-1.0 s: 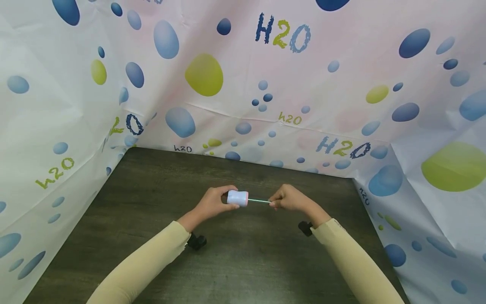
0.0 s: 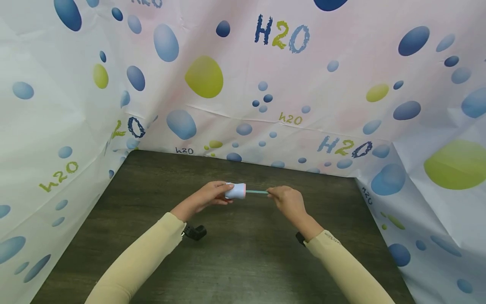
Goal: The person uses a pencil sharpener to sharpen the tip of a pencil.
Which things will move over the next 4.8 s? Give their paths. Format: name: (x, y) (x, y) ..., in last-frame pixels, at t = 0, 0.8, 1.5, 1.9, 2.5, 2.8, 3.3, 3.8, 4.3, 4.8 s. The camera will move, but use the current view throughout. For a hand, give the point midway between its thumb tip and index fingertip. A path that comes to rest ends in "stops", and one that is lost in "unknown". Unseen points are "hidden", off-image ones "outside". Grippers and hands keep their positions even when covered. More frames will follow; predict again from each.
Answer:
teal striped pencil: (260, 193) (259, 195) (260, 197) (260, 198) (262, 203) (261, 201) (261, 194) (260, 195) (260, 198) (259, 199)
left hand: (232, 187) (233, 191) (234, 192) (235, 193) (237, 200) (235, 199) (233, 185) (235, 197) stops
right hand: (267, 194) (265, 196) (265, 199) (265, 201) (268, 209) (265, 205) (266, 196) (266, 196) (266, 200) (264, 200)

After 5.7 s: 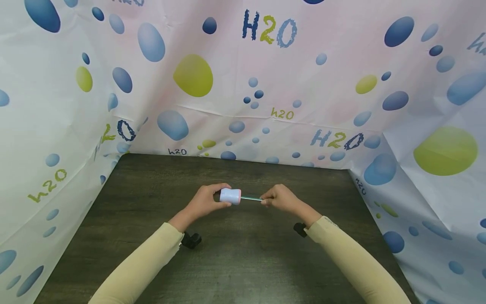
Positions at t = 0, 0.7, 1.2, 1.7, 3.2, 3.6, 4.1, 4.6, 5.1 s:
left hand: (230, 198) (231, 197) (230, 194) (230, 199) (231, 196) (230, 199) (226, 186) (230, 197) (229, 197)
right hand: (261, 204) (262, 198) (262, 194) (261, 196) (260, 206) (259, 206) (262, 197) stops

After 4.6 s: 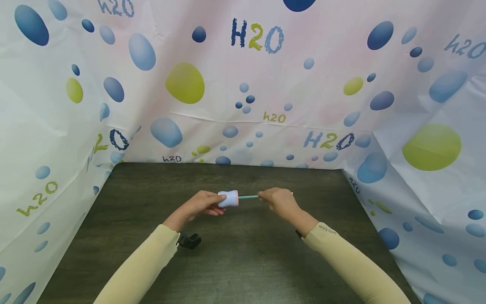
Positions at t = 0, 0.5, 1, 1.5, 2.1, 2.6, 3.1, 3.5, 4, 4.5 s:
right hand: (259, 197) (259, 201) (258, 205) (257, 203) (258, 200) (257, 202) (256, 204) (256, 206) (257, 210) (255, 202)

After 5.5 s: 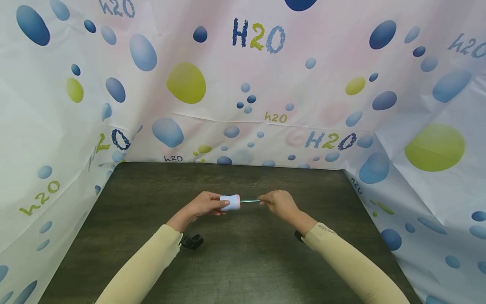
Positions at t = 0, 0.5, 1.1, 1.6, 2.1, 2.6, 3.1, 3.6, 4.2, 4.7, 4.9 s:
left hand: (228, 203) (227, 201) (230, 201) (230, 206) (225, 192) (226, 203) (226, 203) (227, 201) (229, 206) (225, 198) (225, 203)

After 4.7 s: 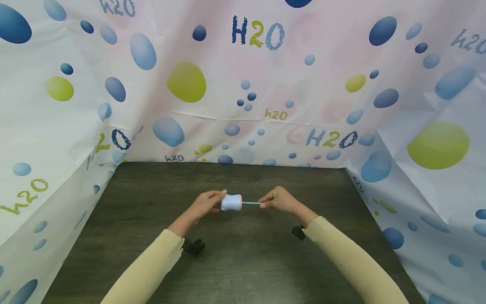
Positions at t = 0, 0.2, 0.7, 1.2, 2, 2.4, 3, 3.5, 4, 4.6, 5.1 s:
left hand: (226, 197) (225, 202) (226, 205) (229, 203) (230, 205) (228, 196) (227, 204) stops

